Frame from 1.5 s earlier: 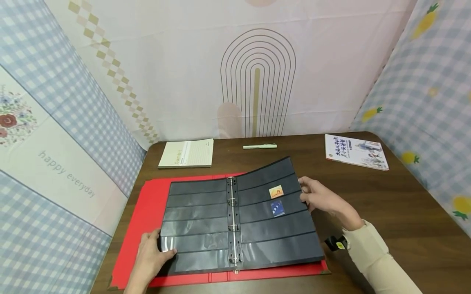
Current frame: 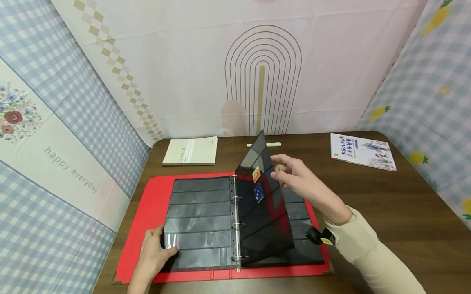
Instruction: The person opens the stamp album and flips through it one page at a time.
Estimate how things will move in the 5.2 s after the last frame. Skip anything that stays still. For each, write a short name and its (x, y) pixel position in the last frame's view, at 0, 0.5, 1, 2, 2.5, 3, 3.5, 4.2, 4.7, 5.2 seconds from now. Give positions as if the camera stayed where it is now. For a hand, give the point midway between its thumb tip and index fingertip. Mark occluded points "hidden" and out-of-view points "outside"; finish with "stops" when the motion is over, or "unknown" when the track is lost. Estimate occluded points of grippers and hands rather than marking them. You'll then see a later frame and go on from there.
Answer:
black album page with yellow and dark blue stamps: (263, 202) (256, 202) (246, 205) (230, 207) (225, 204) (219, 206) (213, 209) (200, 213) (197, 214) (195, 219)
left hand: (172, 236) (172, 236) (172, 235) (196, 185) (217, 172) (213, 176) (196, 180) (174, 190) (167, 200) (165, 208)
right hand: (271, 166) (258, 158) (241, 158) (219, 160) (213, 160) (216, 163) (234, 169) (256, 180) (272, 178) (280, 179)

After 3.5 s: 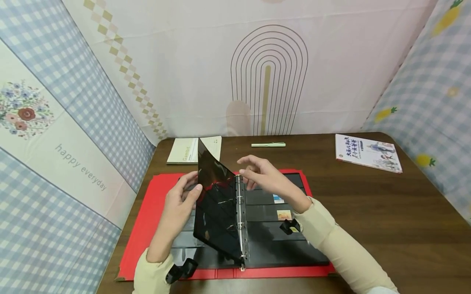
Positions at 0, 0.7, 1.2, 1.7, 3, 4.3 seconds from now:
black album page with yellow and dark blue stamps: (218, 207) (205, 212) (202, 213) (199, 217) (203, 220) (204, 220)
left hand: (202, 179) (180, 189) (172, 198) (169, 207) (178, 223) (184, 229)
right hand: (240, 168) (261, 179) (277, 178) (285, 179) (288, 187) (287, 181)

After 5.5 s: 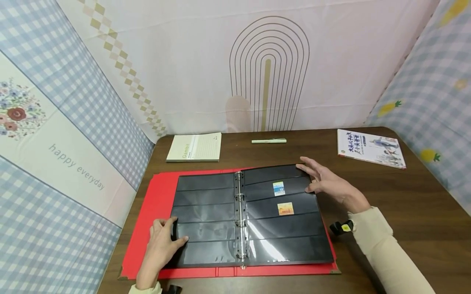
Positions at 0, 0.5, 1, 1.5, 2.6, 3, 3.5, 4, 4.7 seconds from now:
black album page with light blue and orange stamps: (283, 215) (283, 215) (284, 214) (283, 211) (280, 205) (276, 203) (266, 201) (253, 203) (232, 202)
right hand: (304, 173) (306, 182) (313, 184) (312, 188) (302, 174) (291, 170) (269, 165) (251, 162) (225, 162)

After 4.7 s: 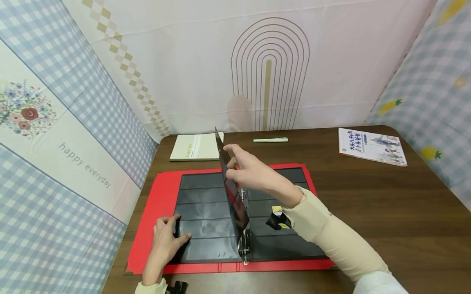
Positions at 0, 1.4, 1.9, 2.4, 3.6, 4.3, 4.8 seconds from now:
black album page with light blue and orange stamps: (234, 198) (217, 206) (207, 208) (202, 211) (204, 216) stops
black album page with green and yellow stamps: (278, 225) (278, 225) (278, 225) (278, 225) (278, 225) (278, 225) (282, 209)
left hand: (187, 224) (200, 187) (181, 193) (172, 201) (174, 212) (182, 220) (183, 221)
right hand: (227, 160) (208, 168) (236, 166) (257, 167) (292, 180) (294, 185) (292, 186)

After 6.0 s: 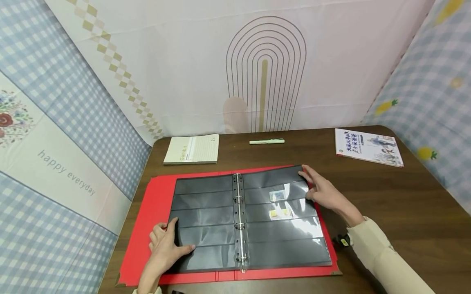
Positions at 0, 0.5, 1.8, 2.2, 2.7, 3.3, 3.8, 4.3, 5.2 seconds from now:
black album page with green and yellow stamps: (281, 217) (283, 216) (281, 208) (276, 205) (270, 203) (255, 204) (243, 207) (223, 207) (216, 216)
left hand: (188, 230) (187, 231) (187, 231) (187, 231) (187, 231) (187, 230) (187, 231) (185, 231) (198, 185)
right hand: (305, 179) (313, 188) (302, 178) (294, 173) (279, 165) (253, 160) (232, 159) (210, 168) (196, 176)

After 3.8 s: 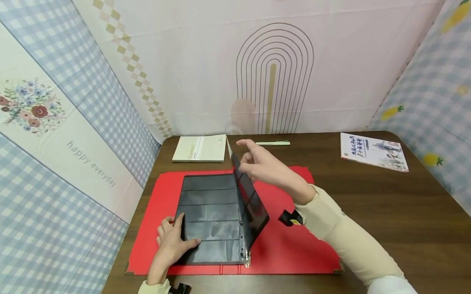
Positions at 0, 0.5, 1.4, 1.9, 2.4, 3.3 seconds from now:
black album page with green and yellow stamps: (248, 200) (230, 200) (223, 208) (212, 208) (205, 213) hidden
left hand: (193, 225) (192, 224) (207, 178) (197, 183) (179, 197) unknown
right hand: (240, 155) (219, 163) (205, 170) (212, 171) (229, 180) unknown

